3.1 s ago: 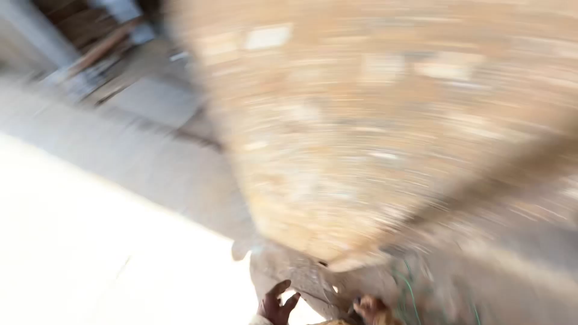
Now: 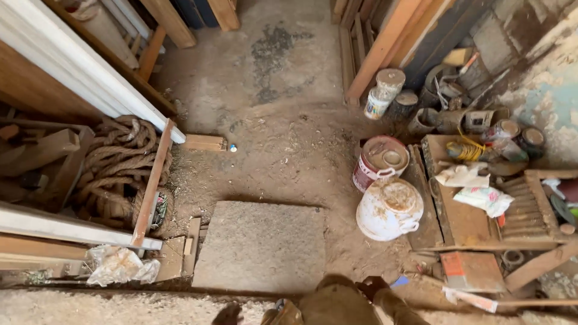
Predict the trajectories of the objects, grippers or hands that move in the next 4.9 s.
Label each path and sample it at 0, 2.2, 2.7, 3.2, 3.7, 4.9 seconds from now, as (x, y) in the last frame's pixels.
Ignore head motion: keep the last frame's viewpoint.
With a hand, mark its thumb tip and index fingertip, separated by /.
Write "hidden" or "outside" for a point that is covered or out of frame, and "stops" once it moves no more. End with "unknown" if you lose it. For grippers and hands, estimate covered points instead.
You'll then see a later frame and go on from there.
left hand: (236, 294)/(237, 293) (339, 67)/(332, 66) (339, 73)/(333, 74) (355, 62)/(351, 63) (383, 73)/(388, 71) (384, 89)/(394, 80)
right hand: (354, 284)/(361, 290) (361, 115)/(359, 122) (374, 103)/(371, 111) (363, 93)/(361, 99) (363, 116)/(361, 119) (365, 161)/(365, 172)

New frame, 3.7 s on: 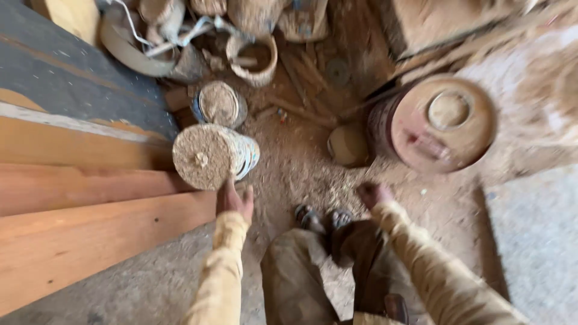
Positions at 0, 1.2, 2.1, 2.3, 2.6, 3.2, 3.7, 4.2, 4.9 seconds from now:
worn yellowish-grey sandpaper piece: hidden hidden hidden (349, 133) (351, 137) (322, 125) (279, 151) (272, 163) (271, 165)
left hand: (250, 185)/(233, 173) (248, 158)/(225, 145) (246, 153)/(224, 140) (246, 153)/(223, 140) (247, 153)/(225, 140) (294, 146)/(285, 142) (276, 164)/(277, 165) (269, 176)/(266, 178) (269, 176)/(266, 177)
right hand: (357, 188)/(358, 188) (344, 139)/(359, 132) (347, 140)/(349, 137) (349, 136)/(350, 135) (357, 134)/(356, 136) (331, 128)/(329, 123) (350, 131)/(352, 130) (345, 140)/(353, 137) (343, 141)/(347, 131)

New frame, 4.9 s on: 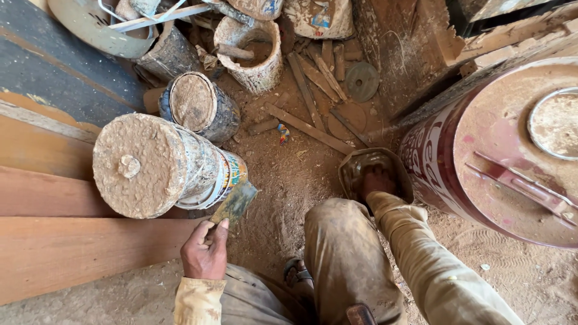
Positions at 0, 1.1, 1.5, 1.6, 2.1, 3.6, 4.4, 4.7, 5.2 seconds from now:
worn yellowish-grey sandpaper piece: (234, 205) (234, 202) (239, 198) (242, 196) (245, 193) (266, 199) (257, 208) stops
stained metal scraper blade: hidden hidden (371, 172) (374, 178) (360, 154) (254, 177) (246, 186) stops
left hand: (225, 223)/(222, 225) (225, 223)/(222, 224) (230, 219)/(226, 221) (233, 217)/(228, 221) (235, 214)/(232, 221) (240, 200)/(246, 200) (234, 208)/(240, 212) (237, 207)/(241, 210) (235, 212)/(239, 217)
right hand: (362, 183)/(367, 170) (367, 183)/(370, 174) (378, 184)/(379, 176) (383, 179)/(383, 174) (368, 169)/(371, 151) (361, 162)/(363, 161) (364, 176)/(374, 170) (371, 174)/(378, 174) (368, 165)/(375, 160)

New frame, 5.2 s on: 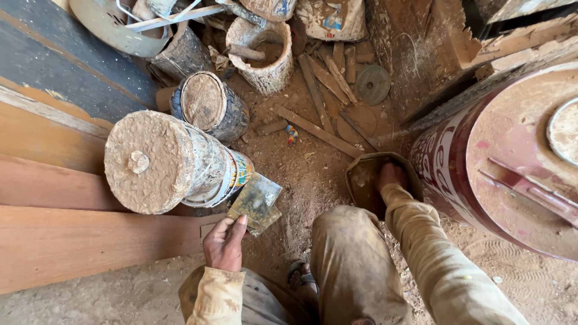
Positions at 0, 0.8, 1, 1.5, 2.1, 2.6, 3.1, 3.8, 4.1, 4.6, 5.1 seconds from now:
worn yellowish-grey sandpaper piece: (264, 220) (273, 218) (274, 216) (274, 218) (272, 218) (275, 219) (274, 218) (272, 218) stops
left hand: (243, 220)/(246, 226) (253, 216)/(255, 216) (254, 215)/(256, 218) (251, 216)/(254, 218) (251, 217)/(253, 222) (255, 216)/(256, 223) (254, 217)/(256, 222) (250, 217)/(250, 229) stops
right hand: (378, 176)/(385, 171) (410, 190)/(408, 192) (407, 191)/(403, 191) (379, 183)/(387, 184) (371, 182)/(383, 178) (362, 197)/(370, 177) (370, 194)/(373, 177) (375, 173)/(383, 177) (373, 184)/(384, 182) (375, 186)/(389, 178) (377, 189)/(380, 179)

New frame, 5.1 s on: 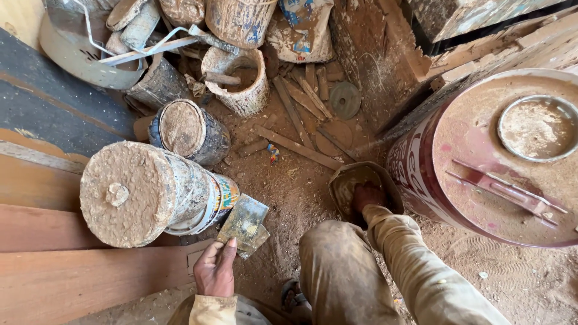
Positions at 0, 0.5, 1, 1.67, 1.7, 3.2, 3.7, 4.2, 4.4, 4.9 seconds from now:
worn yellowish-grey sandpaper piece: (254, 240) (255, 238) (268, 222) (323, 138) (325, 138) hidden hidden hidden hidden hidden
stained metal scraper blade: (243, 220) (244, 218) (257, 199) (260, 190) (258, 189) hidden hidden hidden hidden hidden
left hand: (232, 242)/(234, 246) (234, 240)/(236, 244) (246, 223)/(252, 221) (260, 205)/(254, 189) (258, 204)/(252, 186) unknown
right hand: (355, 198)/(358, 188) (356, 203)/(357, 199) (346, 189)/(350, 181) (337, 137)/(333, 134) (340, 134)/(336, 133) unknown

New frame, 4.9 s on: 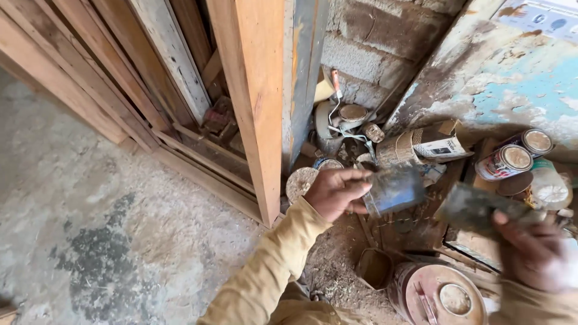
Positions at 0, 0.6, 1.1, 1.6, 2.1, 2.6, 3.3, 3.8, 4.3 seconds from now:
worn yellowish-grey sandpaper piece: (483, 213) (431, 234) (374, 219) (356, 130) outside outside outside outside outside
stained metal scraper blade: (394, 190) (378, 218) (300, 95) outside outside outside outside outside outside
left hand: (362, 188)/(368, 182) (353, 210)/(355, 209) (279, 116)/(277, 109) outside outside outside outside outside outside
right hand: (487, 216)/(488, 208) (428, 238)/(425, 230) (377, 219)/(380, 212) (358, 133)/(358, 127) outside outside outside outside outside

